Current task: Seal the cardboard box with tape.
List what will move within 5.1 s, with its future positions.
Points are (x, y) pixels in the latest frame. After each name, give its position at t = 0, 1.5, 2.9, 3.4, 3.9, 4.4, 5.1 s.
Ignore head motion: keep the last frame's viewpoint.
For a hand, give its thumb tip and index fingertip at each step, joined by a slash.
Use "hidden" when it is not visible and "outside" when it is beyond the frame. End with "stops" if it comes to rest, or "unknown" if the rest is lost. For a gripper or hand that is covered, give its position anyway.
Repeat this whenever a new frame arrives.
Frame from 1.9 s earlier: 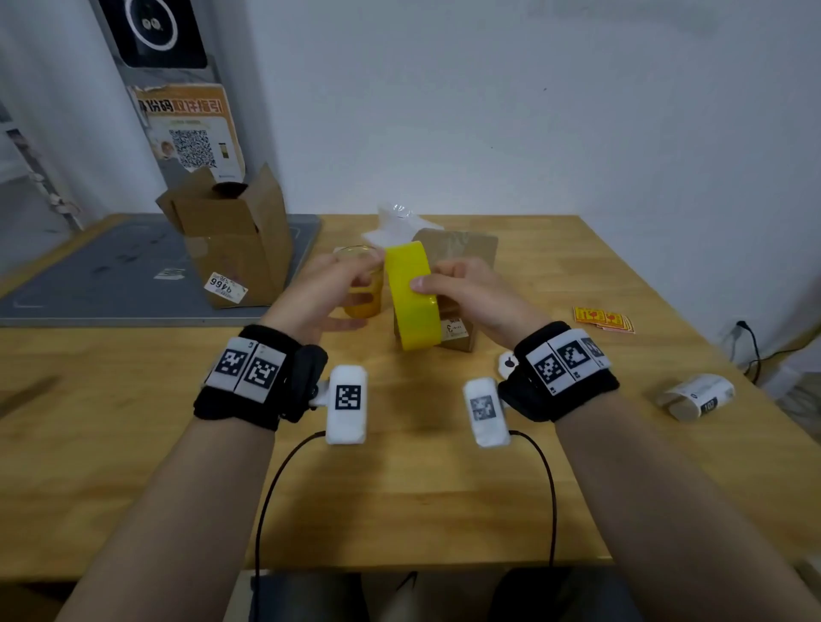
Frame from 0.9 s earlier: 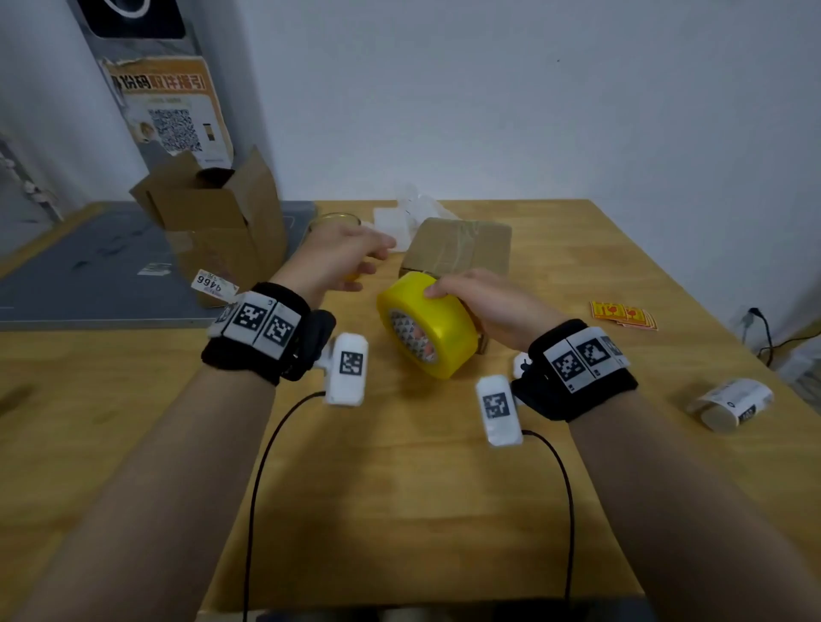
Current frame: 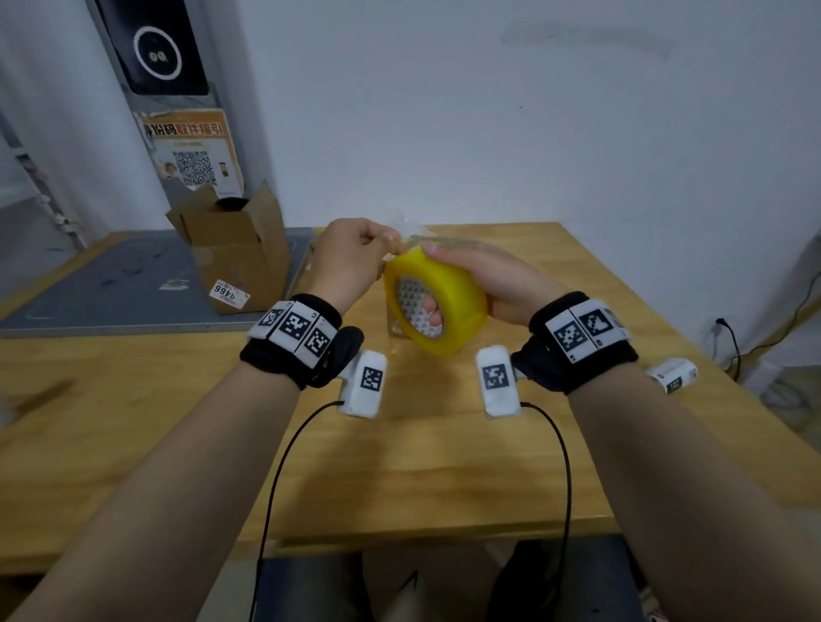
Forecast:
yellow tape roll: (435, 300) (521, 299) (521, 304) (483, 307) (455, 314) (444, 326) (431, 332)
small white oval cutter: (492, 355) (492, 355) (492, 355) (492, 355) hidden hidden (493, 304)
left hand: (394, 233)/(400, 244) (358, 265)/(369, 271) (378, 275)/(385, 281) (364, 266)/(360, 276) (355, 261)/(364, 298) (426, 288)/(432, 299) (416, 296)/(419, 306)
right hand: (420, 250)/(414, 271) (485, 274)/(528, 286) (484, 282)/(525, 282) (447, 282)/(484, 281) (413, 284)/(440, 285) (438, 277)/(450, 297) (487, 312)/(493, 315)

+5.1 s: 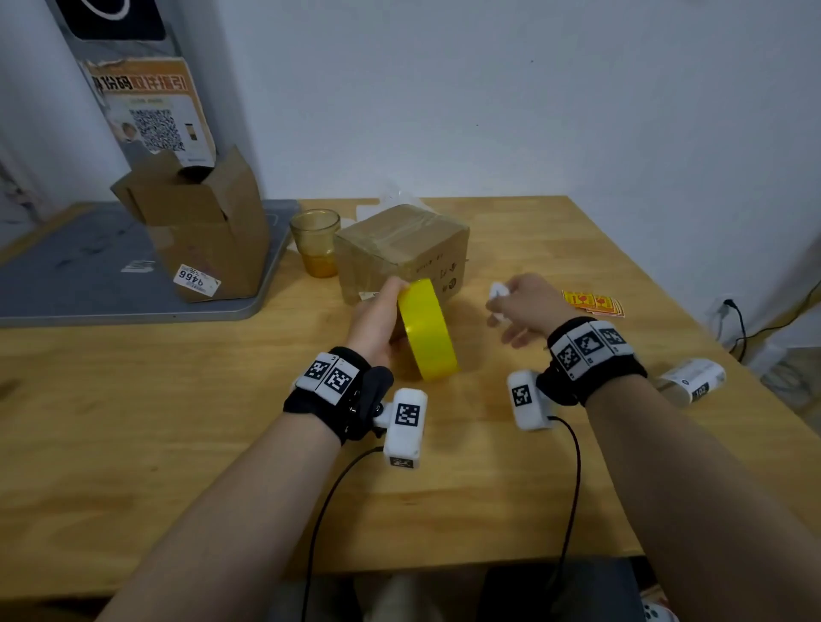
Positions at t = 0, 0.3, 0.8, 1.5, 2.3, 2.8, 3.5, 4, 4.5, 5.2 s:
yellow tape roll: (426, 328) (385, 322) (364, 324) (383, 331) (385, 333) (379, 334) (403, 350) (409, 363) (410, 365) (247, 313)
small white oval cutter: (498, 295) (444, 222) (373, 243) (363, 239) (360, 264) (410, 259) (454, 334) stops
left hand: (409, 287)/(413, 297) (372, 277)/(371, 288) (356, 273)/(375, 291) (364, 281)/(386, 296) (370, 274)/(379, 293) (363, 288)/(378, 298) (385, 298)/(390, 297) (395, 310)/(396, 302) (400, 302)/(403, 304) (267, 313)/(248, 297)
right hand: (491, 305)/(497, 307) (438, 227)/(430, 231) (364, 248)/(369, 251) (360, 243)/(356, 238) (358, 269)/(360, 266) (414, 261)/(422, 268) (421, 270)/(429, 281) (403, 300)/(405, 305) (412, 316)/(415, 314) (384, 272)/(374, 255)

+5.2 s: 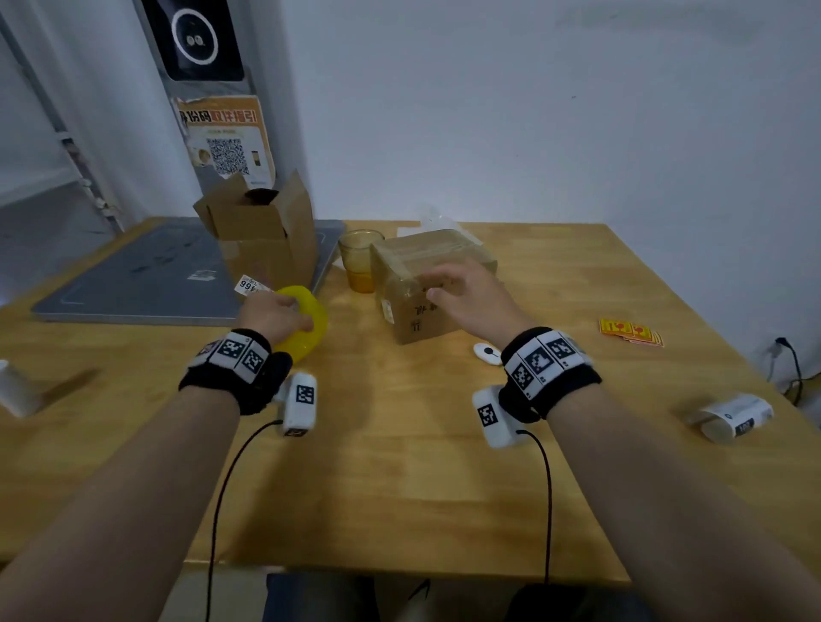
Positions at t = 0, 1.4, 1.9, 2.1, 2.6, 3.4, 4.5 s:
closed cardboard box: (426, 285) (460, 274) (457, 276) (458, 278) stops
left hand: (316, 323)/(299, 307) (450, 262)/(421, 264) (449, 262)/(424, 267) (446, 259)/(425, 267) (414, 256)/(420, 272) (410, 268)/(414, 265) (411, 283)/(417, 282)
right hand: (427, 290)/(418, 274) (468, 255)/(501, 240) (469, 258)/(499, 248) (481, 256)/(501, 251) (507, 249)/(505, 273) (517, 271)/(519, 259) (457, 264)/(464, 265)

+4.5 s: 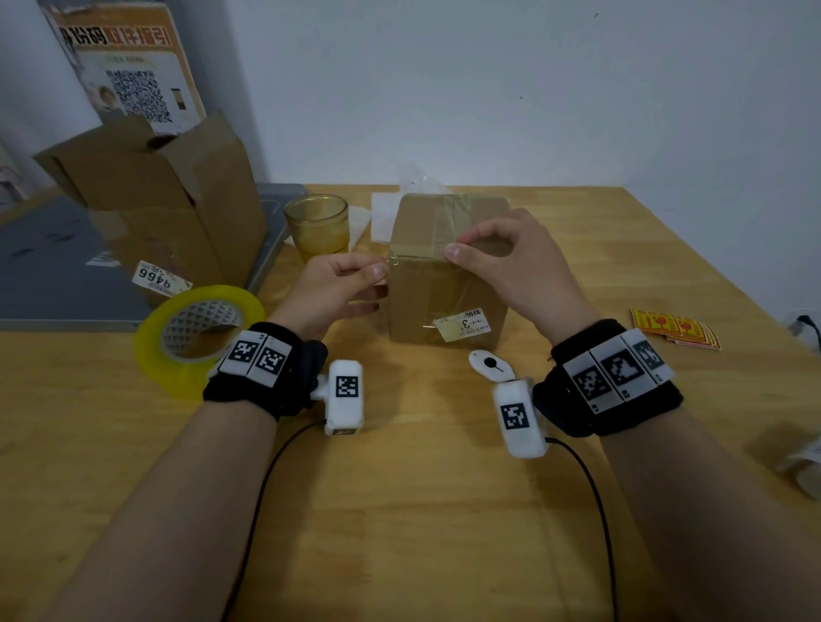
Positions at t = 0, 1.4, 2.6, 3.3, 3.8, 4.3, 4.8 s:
closed cardboard box: (444, 269) (459, 262) (458, 251) (449, 264) (459, 253) (452, 256) (443, 260)
yellow and red sticker: (652, 322) (652, 322) (652, 322) (652, 322) (627, 334) (602, 347) (576, 360)
left hand: (382, 269)/(390, 267) (399, 254)/(403, 245) (389, 219)/(409, 246) (412, 221)/(372, 206) (456, 283)/(481, 239) (405, 275)/(456, 245) (390, 277)/(433, 241)
right hand: (446, 242)/(456, 243) (492, 266)/(501, 225) (504, 248)/(513, 252) (464, 282)/(466, 298) (638, 334)/(633, 338) (582, 349)/(587, 365) (579, 335)/(564, 335)

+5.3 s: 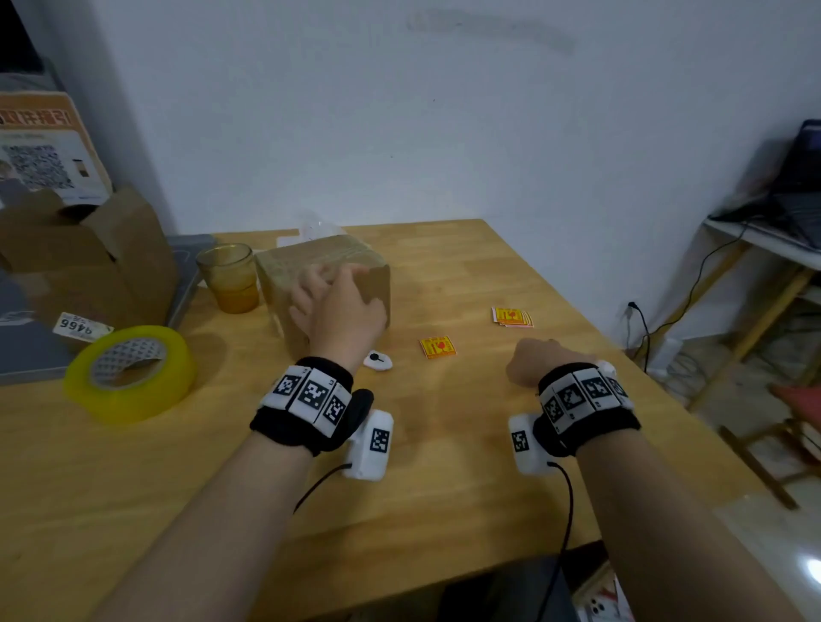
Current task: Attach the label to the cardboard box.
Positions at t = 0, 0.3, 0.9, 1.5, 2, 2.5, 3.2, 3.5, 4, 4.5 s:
white barcode shipping label: (516, 360) (468, 347) (371, 320) (339, 324) (342, 321) (390, 328) (318, 296) (299, 283) (321, 285) (317, 279)
curled white shipping label: hidden hidden hidden hidden (382, 326) (511, 363) (504, 344) stops
left hand: (370, 304)/(367, 275) (386, 316)/(399, 297) (358, 318)/(360, 312) (301, 304)/(308, 315) (300, 300)/(312, 304) (376, 312)/(385, 309) (289, 284)/(306, 262) (254, 237)/(289, 253) (301, 264)/(299, 246) (298, 257)/(301, 243)
right hand: (527, 369)/(527, 375) (534, 373)/(517, 369) (372, 302)/(367, 273) (348, 324)/(337, 307) (403, 317)/(384, 308) (515, 334)/(515, 340) (311, 286)/(316, 295) (306, 265)/(321, 272) (314, 269)/(329, 250) (298, 288)/(310, 267)

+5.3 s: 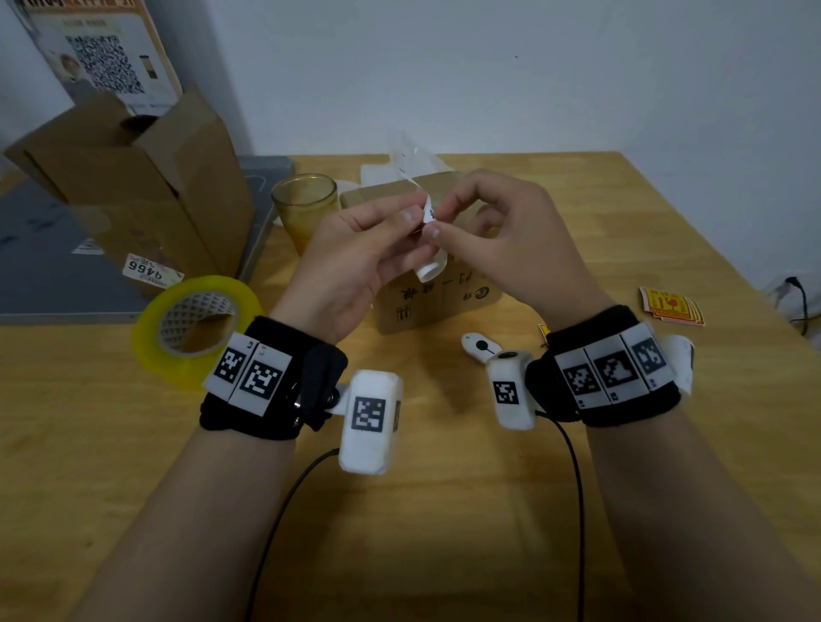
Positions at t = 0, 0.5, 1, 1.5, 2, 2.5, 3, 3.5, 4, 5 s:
white barcode shipping label: (430, 237) (428, 235) (417, 236) (464, 200) (640, 204) (715, 224) (749, 166) (616, 201) (455, 174) (425, 181)
white label backing paper: hidden hidden hidden (440, 236) (537, 225) (579, 241) (588, 290) (588, 290) (588, 290) hidden
left hand: (413, 218)/(424, 204) (416, 221)/(425, 206) (417, 218)/(383, 217) (396, 218)/(372, 220) (470, 246)/(472, 239) (501, 250)/(530, 239) (600, 233)/(616, 225) (599, 218)/(603, 208) (453, 130)/(465, 126) (388, 187)/(386, 173)
right hand: (428, 224)/(443, 219) (424, 226)/(440, 223) (433, 213)/(439, 228) (509, 188)/(496, 195) (695, 211)/(674, 208) (782, 237)/(761, 223) (800, 187)/(778, 181) (660, 139)/(652, 121) (506, 153)/(462, 183) (466, 172)/(467, 189)

